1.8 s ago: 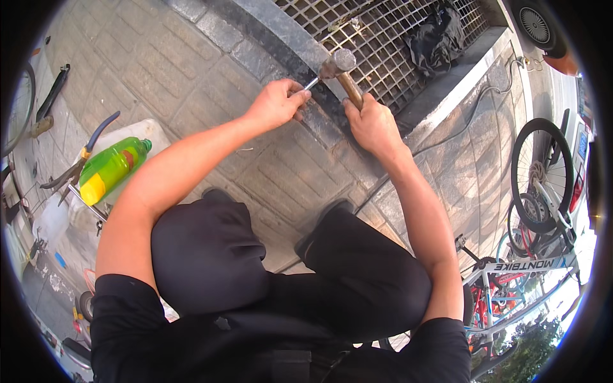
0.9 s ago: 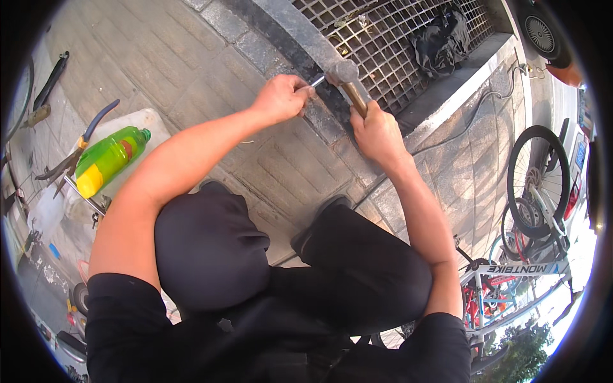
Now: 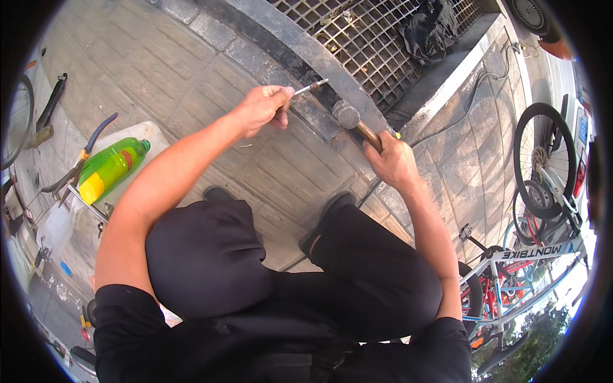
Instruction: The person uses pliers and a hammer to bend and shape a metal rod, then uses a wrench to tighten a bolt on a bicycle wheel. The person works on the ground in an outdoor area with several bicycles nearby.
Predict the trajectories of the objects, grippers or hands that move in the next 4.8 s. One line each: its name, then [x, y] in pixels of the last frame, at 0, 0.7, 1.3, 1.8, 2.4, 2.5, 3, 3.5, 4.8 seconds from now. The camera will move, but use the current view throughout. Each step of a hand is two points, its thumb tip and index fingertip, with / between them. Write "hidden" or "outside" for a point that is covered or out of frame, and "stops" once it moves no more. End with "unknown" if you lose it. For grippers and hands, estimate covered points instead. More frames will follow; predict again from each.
wooden-handled hammer: [367, 133] [345, 172] [345, 172] [345, 172] [345, 172] [345, 172] hidden hidden hidden
metal axle rod: [305, 90] [330, 124] [416, 152] [293, 378] [111, 365] [78, 343] hidden hidden [22, 144]
left hand: [294, 91]/[295, 102] [312, 127]/[317, 115] [391, 169]/[389, 157] outside/[277, 374] [115, 375]/[113, 360] [83, 356]/[81, 342] unknown
right hand: [364, 145]/[375, 145] [350, 137]/[353, 127] [439, 150]/[428, 158] [316, 378]/[324, 375] [103, 361]/[114, 364] [69, 339]/[78, 341] unknown

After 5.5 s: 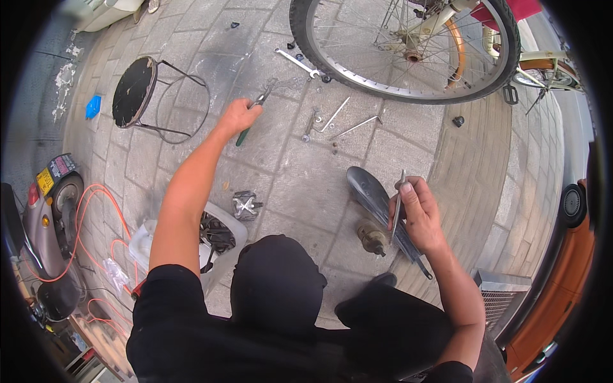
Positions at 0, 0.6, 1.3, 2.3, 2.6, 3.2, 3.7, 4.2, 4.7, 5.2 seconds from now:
metal axle rod: [397, 206] [429, 150] [411, 160] [417, 154] [409, 153] [393, 96] [343, 87] [320, 67] [372, 83] [359, 82]
green-handled pliers: [251, 113] [399, 171] [373, 183] [385, 192] [380, 193] [381, 165] [358, 166] [352, 166] [371, 160] [349, 132]
silver open-ended wrench: [299, 150] [378, 157] [366, 169] [380, 178] [376, 178] [365, 188] [346, 183] [374, 191] [387, 190] [439, 187]
left hand: [256, 108]/[251, 113] [389, 160]/[400, 156] [379, 180]/[378, 178] [381, 198]/[389, 187] [384, 197]/[384, 186] [395, 154]/[393, 149] [373, 146]/[375, 135] [349, 132]/[358, 120] [380, 141]/[386, 141] [353, 149]/[352, 132]
right hand: [404, 185]/[395, 188] [431, 166]/[425, 141] [412, 166]/[401, 164] [415, 163]/[415, 150] [408, 164]/[410, 149] [349, 223]/[339, 204] [353, 200]/[347, 193] [352, 206]/[346, 203] [346, 220]/[366, 202] [424, 204]/[413, 202]

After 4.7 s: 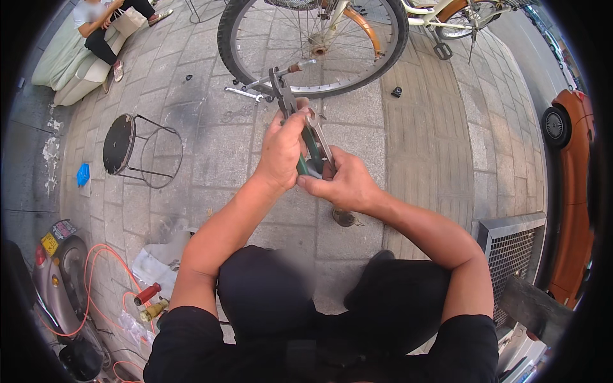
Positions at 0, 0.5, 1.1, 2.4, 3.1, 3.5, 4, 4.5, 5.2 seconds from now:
metal axle rod: [282, 74] [278, 79] [287, 93] [296, 89] [309, 97] [319, 96] [327, 106] [355, 127] [343, 169]
green-handled pliers: [294, 123] [276, 114] [283, 119] [292, 123] [305, 130] [314, 138] [321, 149] [335, 168] [317, 189]
silver open-ended wrench: [325, 148] [358, 123] [355, 122] [336, 121] [345, 128] [352, 121] [356, 135] [381, 134] [365, 168]
left hand: [303, 111]/[311, 112] [292, 131]/[286, 118] [287, 131]/[280, 111] [299, 139]/[294, 127] [315, 144]/[311, 136] [329, 157]/[326, 152] [333, 171]/[334, 162] [340, 194]/[345, 181] [302, 205]/[303, 194]
right hand: [301, 185]/[320, 172] [354, 141]/[352, 150] [360, 136]/[347, 148] [335, 133]/[337, 143] [342, 143]/[340, 139] [352, 137]/[356, 122] [352, 146]/[344, 139] [379, 131]/[376, 122] [369, 159]/[378, 151]

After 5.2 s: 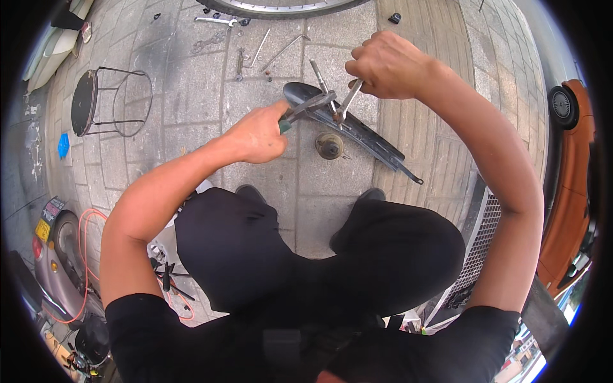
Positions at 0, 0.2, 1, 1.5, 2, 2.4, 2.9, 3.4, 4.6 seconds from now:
metal axle rod: [327, 93] [301, 87] [291, 20] [299, 30] [302, 30] [300, 32] [310, 35] [297, 28] [278, 27]
green-handled pliers: [295, 116] [273, 110] [277, 67] [284, 76] [287, 73] [285, 73] [294, 76] [283, 70] [271, 76]
silver open-ended wrench: [353, 92] [337, 99] [324, 53] [339, 44] [357, 41] [357, 40] [361, 43] [357, 43] [352, 68]
left hand: [276, 134]/[278, 121] [258, 129]/[257, 116] [293, 87]/[292, 80] [295, 103]/[296, 89] [295, 97]/[293, 83] [293, 98]/[291, 83] [296, 98]/[293, 84] [288, 93]/[284, 81] [284, 112]/[285, 100]
right hand: [358, 81]/[369, 74] [342, 103]/[374, 95] [316, 73]/[324, 60] [340, 50]/[337, 33] [359, 36]/[357, 18] [356, 25]/[355, 16] [353, 26]/[353, 17] [353, 35]/[354, 28] [312, 55]/[318, 28]

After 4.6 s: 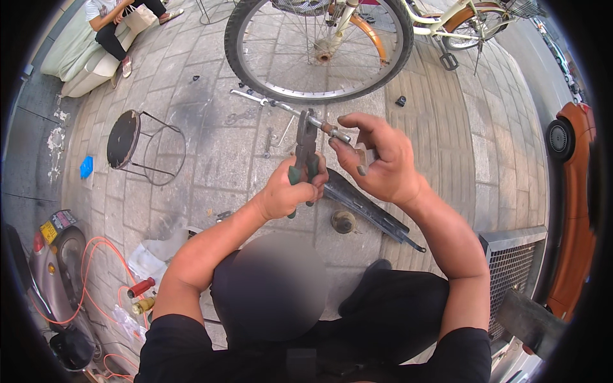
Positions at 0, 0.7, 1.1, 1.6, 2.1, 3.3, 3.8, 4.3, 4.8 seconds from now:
metal axle rod: [312, 121] [308, 129] [312, 126] [321, 125] [324, 127] hidden hidden hidden outside
green-handled pliers: [305, 161] [299, 163] [304, 163] [309, 166] [309, 166] hidden hidden hidden outside
silver open-ended wrench: [367, 159] [366, 183] [357, 185] [358, 170] [354, 163] hidden hidden hidden outside
left hand: [313, 190]/[314, 181] [306, 183]/[310, 165] [312, 193]/[317, 177] [314, 197]/[321, 186] [311, 200]/[324, 186] unknown

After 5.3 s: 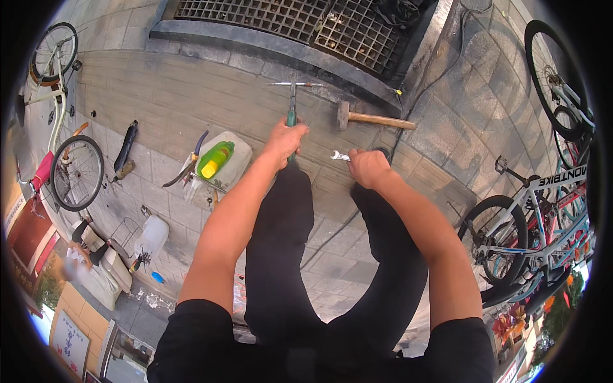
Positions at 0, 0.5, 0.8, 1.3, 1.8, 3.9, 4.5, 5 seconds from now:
wooden-handled hammer: [370, 119] [370, 119] [370, 119] [363, 117] [335, 73] [323, 64] [324, 65] [340, 94]
metal axle rod: [294, 84] [285, 62] [287, 61] [290, 60] [292, 61] stops
green-handled pliers: [291, 117] [295, 84] [298, 82] [301, 80] [304, 80] stops
silver open-ended wrench: [350, 158] [345, 139] stops
left hand: [307, 129]/[302, 123] [308, 88]/[308, 92] [312, 87]/[311, 90] [315, 88]/[312, 89] [319, 86]/[319, 90] stops
right hand: [352, 166]/[358, 161] [354, 142]/[352, 139] [351, 137]/[353, 132] [364, 122]/[368, 114] [327, 68]/[336, 75] [313, 55]/[324, 62] [315, 55]/[326, 64] [330, 83]/[341, 92]

